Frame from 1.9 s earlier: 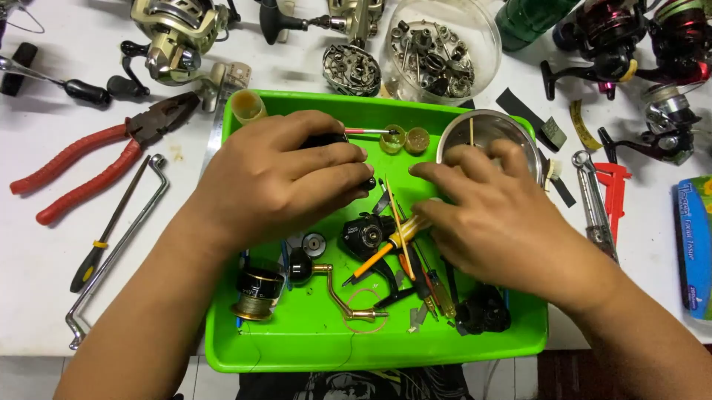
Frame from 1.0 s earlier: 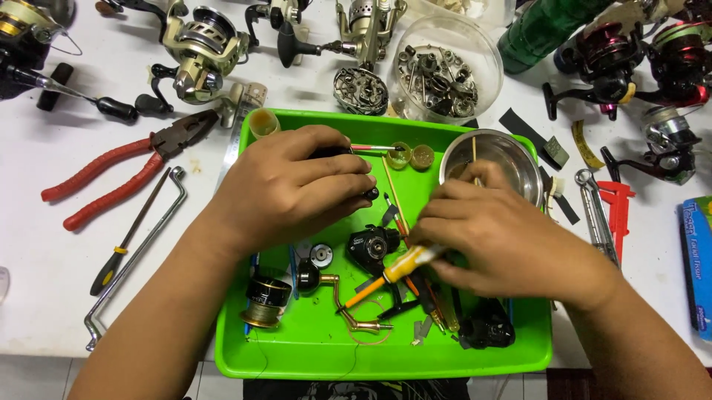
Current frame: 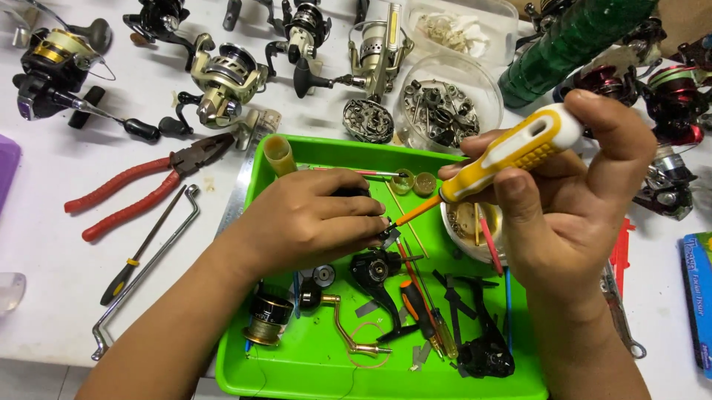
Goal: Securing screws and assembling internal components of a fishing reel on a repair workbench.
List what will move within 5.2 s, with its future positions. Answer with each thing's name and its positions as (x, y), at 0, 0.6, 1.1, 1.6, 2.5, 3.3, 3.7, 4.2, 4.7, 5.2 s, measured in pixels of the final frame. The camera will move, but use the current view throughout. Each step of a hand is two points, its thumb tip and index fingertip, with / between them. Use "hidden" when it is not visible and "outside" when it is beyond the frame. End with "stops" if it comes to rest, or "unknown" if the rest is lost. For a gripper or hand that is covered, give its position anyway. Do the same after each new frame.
yellow and white screwdriver: (489, 167) (486, 209) (482, 219) (486, 209) (482, 209) (476, 209) (474, 211) (474, 201) (470, 206) (466, 207)
left hand: (378, 237)/(378, 223) (377, 231)/(378, 222) (378, 230)/(376, 222) stops
right hand: (510, 175)/(573, 112) (497, 238)/(583, 190) (492, 251)/(583, 206) (500, 244)/(587, 191) (507, 230)/(555, 158) (514, 218)/(559, 169) (518, 228)/(539, 180) (538, 221)/(531, 157) (486, 221)/(540, 165) (501, 219)/(530, 161)

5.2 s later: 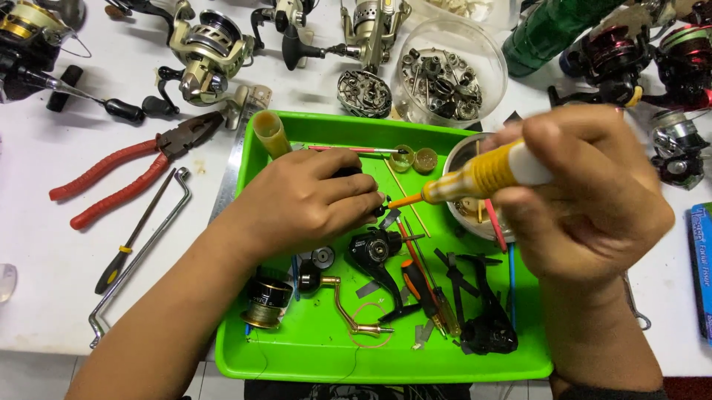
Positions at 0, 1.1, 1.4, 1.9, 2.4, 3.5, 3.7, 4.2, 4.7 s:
yellow and white screwdriver: (469, 180) (472, 186) (472, 187) (477, 193) (478, 189) (475, 201) (466, 191) (480, 192) (471, 192)
right hand: (508, 193)/(541, 126) (533, 208)/(532, 139) (536, 211)/(544, 135) (495, 216)/(534, 159) (544, 217)/(550, 137) (488, 225)/(539, 168) (481, 212)/(559, 140) (548, 212)/(585, 146) (490, 207)/(559, 161)

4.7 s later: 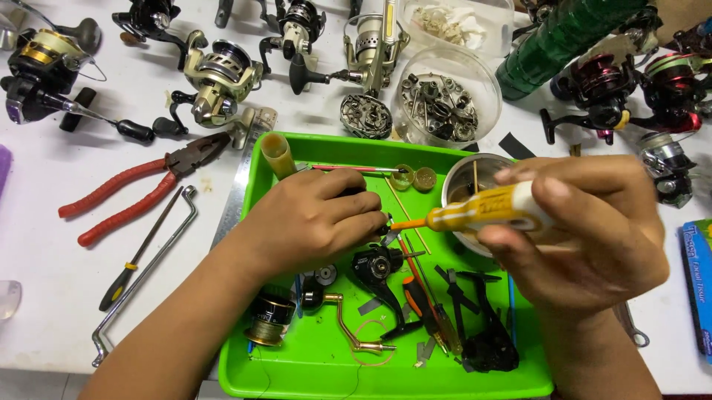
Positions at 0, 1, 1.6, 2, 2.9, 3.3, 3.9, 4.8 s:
yellow and white screwdriver: (469, 212) (356, 142) (362, 134) (382, 141) (636, 90) (524, 129) (511, 160) (511, 193)
black reel rotor with bail wire: (352, 198) (353, 200) (337, 201) (340, 204) (373, 177) (414, 176) (386, 190) (365, 202)
left hand: (380, 219)/(378, 217) (382, 222)/(382, 217) (365, 211)/(363, 182) (357, 205)/(363, 182) (352, 143)/(382, 125) (387, 113)/(430, 123) (392, 179)/(406, 147) (384, 188)/(393, 168)
right hand: (488, 226)/(550, 185) (412, 221)/(443, 141) (349, 125)/(374, 82) (364, 105)/(363, 91) outside (494, 173)/(512, 90) (483, 189)/(494, 132) (500, 208)/(508, 181)

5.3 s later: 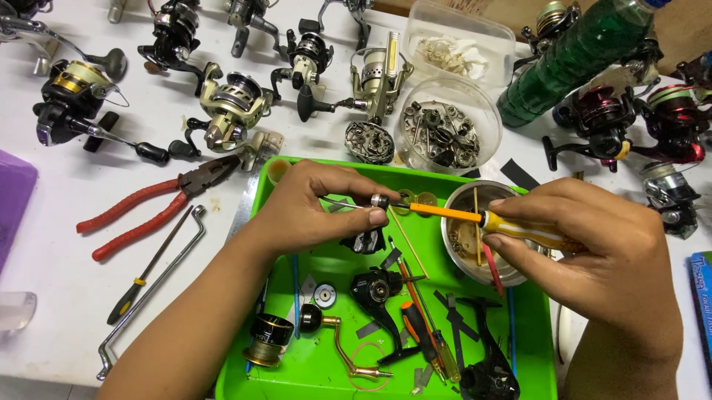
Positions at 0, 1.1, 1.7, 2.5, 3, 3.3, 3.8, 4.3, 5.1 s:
yellow and white screwdriver: (501, 224) (494, 198) (487, 205) (481, 217) (470, 240) (473, 252) (492, 265) (470, 264) (600, 308)
black reel rotor with bail wire: (365, 231) (366, 227) (366, 224) (365, 227) (367, 235) (365, 239) (367, 244) (374, 249) (385, 200)
left hand: (384, 218)/(394, 198) (387, 222)/(395, 201) (390, 227)/(398, 206) (390, 236)/(398, 213) (394, 250)/(397, 227) (394, 258)/(399, 234) (398, 265)/(403, 241) (400, 274)/(408, 246) (374, 187)/(374, 168)
right hand: (490, 236)/(497, 211) (484, 238)/(489, 213) (478, 243)/(485, 218) (477, 257)/(466, 227) (481, 272)/(455, 244) (475, 269)/(449, 245) (501, 267)/(459, 258) (478, 288)/(454, 261) (573, 310)/(586, 283)

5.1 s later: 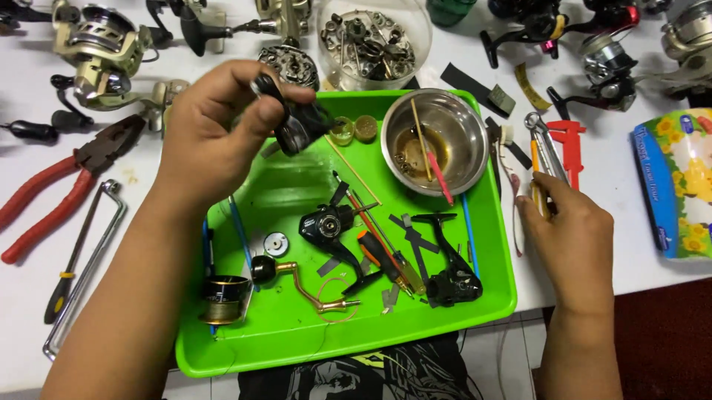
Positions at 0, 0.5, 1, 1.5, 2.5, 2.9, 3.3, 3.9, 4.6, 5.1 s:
yellow and white screwdriver: (540, 191) (520, 206) stops
black reel rotor with bail wire: (297, 122) (266, 116) (257, 121) (274, 118) (311, 193) stops
wooden skewer: (352, 170) (352, 170) (328, 143) (348, 165) (445, 123) (441, 107) (426, 117) (426, 123) (431, 125) (430, 128)
left hand: (276, 107)/(277, 88) (211, 77)/(238, 63) (218, 73)/(241, 87) (260, 92)/(270, 93) (339, 202)/(345, 179) (342, 207)/(348, 184) (342, 210)/(348, 187) (343, 212)/(348, 192) stops
right hand: (524, 204)/(534, 176) (469, 161)/(478, 156) (359, 167)/(361, 168) (373, 183)/(377, 186) (430, 122)/(416, 118) (407, 135)/(425, 119) (393, 150)/(404, 125) (392, 157)/(402, 133) (393, 159)/(409, 137) (390, 161)/(405, 140)

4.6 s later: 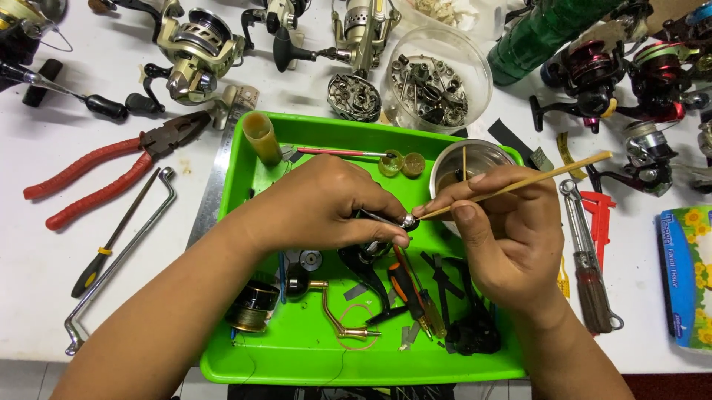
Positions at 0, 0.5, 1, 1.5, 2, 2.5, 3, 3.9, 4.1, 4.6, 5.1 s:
black reel rotor with bail wire: (374, 223) (374, 223) (373, 224) (374, 223) (375, 222) (379, 198) (337, 168) (339, 190) (363, 193) (397, 200) (412, 204)
wooden skewer: (514, 186) (511, 187) (505, 187) (508, 187) (509, 190) outside (538, 207) hidden hidden hidden hidden
left hand: (401, 246)/(406, 227) (400, 246)/(406, 227) (401, 247)/(405, 228) (401, 247)/(408, 227) (401, 247)/(406, 228) (395, 224)/(400, 200) (370, 181)/(367, 155) (346, 167)/(322, 190) (320, 120)/(307, 159) (270, 192)/(316, 159) (306, 193)/(287, 89)
right hand: (462, 206)/(485, 190) (458, 207)/(479, 192) (454, 209)/(475, 191) (457, 204)/(478, 189) (459, 208)/(479, 194) outside (609, 219)/(593, 216) (342, 216)/(344, 163) (351, 209)/(355, 174) (394, 220)/(386, 184) (404, 233)/(411, 190)

